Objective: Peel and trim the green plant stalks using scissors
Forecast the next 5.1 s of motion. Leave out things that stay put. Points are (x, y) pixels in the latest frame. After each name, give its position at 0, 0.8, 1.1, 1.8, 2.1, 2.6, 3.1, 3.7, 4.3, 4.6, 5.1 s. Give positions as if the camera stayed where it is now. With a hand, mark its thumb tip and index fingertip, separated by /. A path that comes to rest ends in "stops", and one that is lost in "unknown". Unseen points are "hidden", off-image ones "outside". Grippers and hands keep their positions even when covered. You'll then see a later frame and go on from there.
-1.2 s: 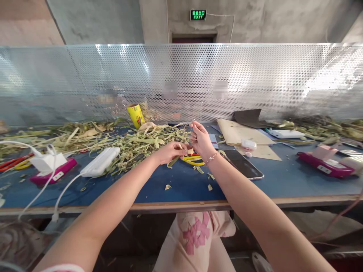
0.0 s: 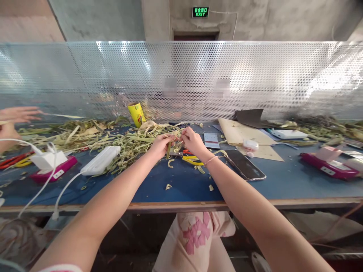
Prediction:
small bundle of green plant stalks: (173, 141) (178, 143) (177, 143) (180, 144) (179, 144) (174, 145) (174, 145) (171, 145) stops
left hand: (177, 136)/(175, 138) (185, 145)/(180, 144) (186, 147)/(181, 146) (183, 143)/(181, 143) (182, 142)/(178, 143) (178, 140)/(176, 140) (181, 141)/(178, 141) (178, 138)/(175, 139) (177, 137)/(172, 139) (177, 138)/(173, 139) (175, 138)/(176, 139)
right hand: (183, 137)/(180, 135) (181, 139)/(179, 141) (181, 138)/(179, 140) (183, 138)/(183, 139) (184, 140)/(183, 142) (183, 140)/(183, 143) (185, 141)/(181, 141) (180, 142)/(180, 146) (176, 142)/(177, 146) (179, 141)/(179, 145) (183, 141)/(180, 140)

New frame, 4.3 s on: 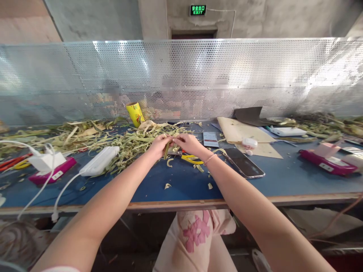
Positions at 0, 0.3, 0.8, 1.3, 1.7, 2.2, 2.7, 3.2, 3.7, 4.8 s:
right hand: (175, 141)/(176, 145) (177, 140)/(178, 145) (181, 140)/(179, 139) (178, 140)/(176, 140) (177, 140)/(175, 139) (177, 138)/(175, 140) (178, 137)/(175, 139) (177, 139)/(174, 141) (180, 135)/(180, 134) (179, 136)/(173, 136)

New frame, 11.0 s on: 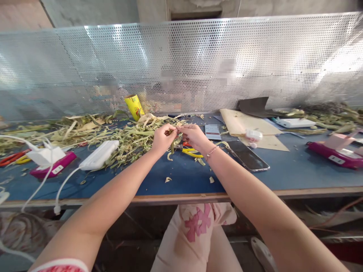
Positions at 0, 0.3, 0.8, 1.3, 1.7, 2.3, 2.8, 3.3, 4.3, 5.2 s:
left hand: (178, 130)/(176, 132) (178, 132)/(177, 133) (175, 131)/(175, 132) (174, 125)/(171, 128) (173, 127)/(173, 128) (173, 128)/(174, 128) (176, 127)/(174, 129) (175, 127)/(174, 129) (175, 126)/(173, 128) (171, 127)/(171, 128)
right hand: (174, 125)/(178, 132) (174, 124)/(181, 133) (174, 126)/(177, 132) (180, 126)/(182, 130) (183, 130)/(183, 132) (177, 132)/(192, 135) (178, 131)/(194, 133) (176, 134)/(188, 136) (179, 126)/(183, 134) (177, 121)/(179, 128)

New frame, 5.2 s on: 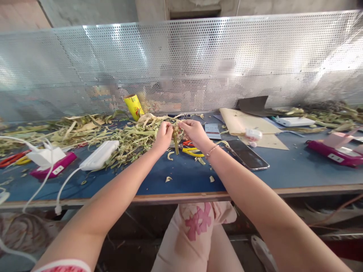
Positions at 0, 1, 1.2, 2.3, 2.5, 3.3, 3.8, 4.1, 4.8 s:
left hand: (171, 126)/(171, 128) (175, 126)/(173, 131) (179, 126)/(175, 131) (175, 125)/(171, 130) (175, 125)/(172, 130) (176, 122)/(174, 127) (182, 130)/(178, 131) (184, 134)/(179, 134) (178, 131)/(177, 130)
right hand: (176, 121)/(179, 128) (175, 122)/(178, 128) (176, 122)/(179, 128) (174, 122)/(182, 130) (175, 123)/(183, 131) (178, 121)/(183, 126) (180, 119)/(187, 126) (178, 122)/(184, 127) (180, 120)/(183, 125)

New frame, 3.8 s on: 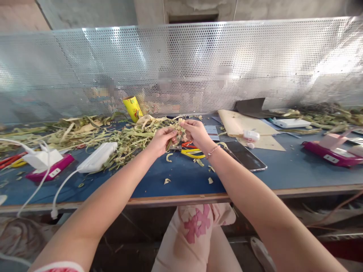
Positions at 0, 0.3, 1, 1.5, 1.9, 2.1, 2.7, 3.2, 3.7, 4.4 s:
small bundle of green plant stalks: (179, 134) (179, 135) (176, 134) (178, 135) (177, 137) (177, 138) (174, 138) (179, 140) (173, 140) (175, 135)
left hand: (180, 131)/(177, 133) (182, 136)/(178, 136) (177, 132)/(175, 132) (178, 133)/(174, 127) (175, 132)/(173, 135) (175, 132)/(172, 135) (171, 133)/(166, 138) (174, 137)/(168, 141) (169, 132)/(162, 137) (168, 121)/(173, 131)
right hand: (178, 121)/(186, 128) (177, 123)/(183, 128) (179, 122)/(181, 127) (179, 123)/(180, 128) (176, 124)/(179, 130) (176, 124)/(179, 130) (175, 124)/(178, 129) (175, 126)/(180, 130) (172, 129)/(177, 131) (176, 122)/(182, 127)

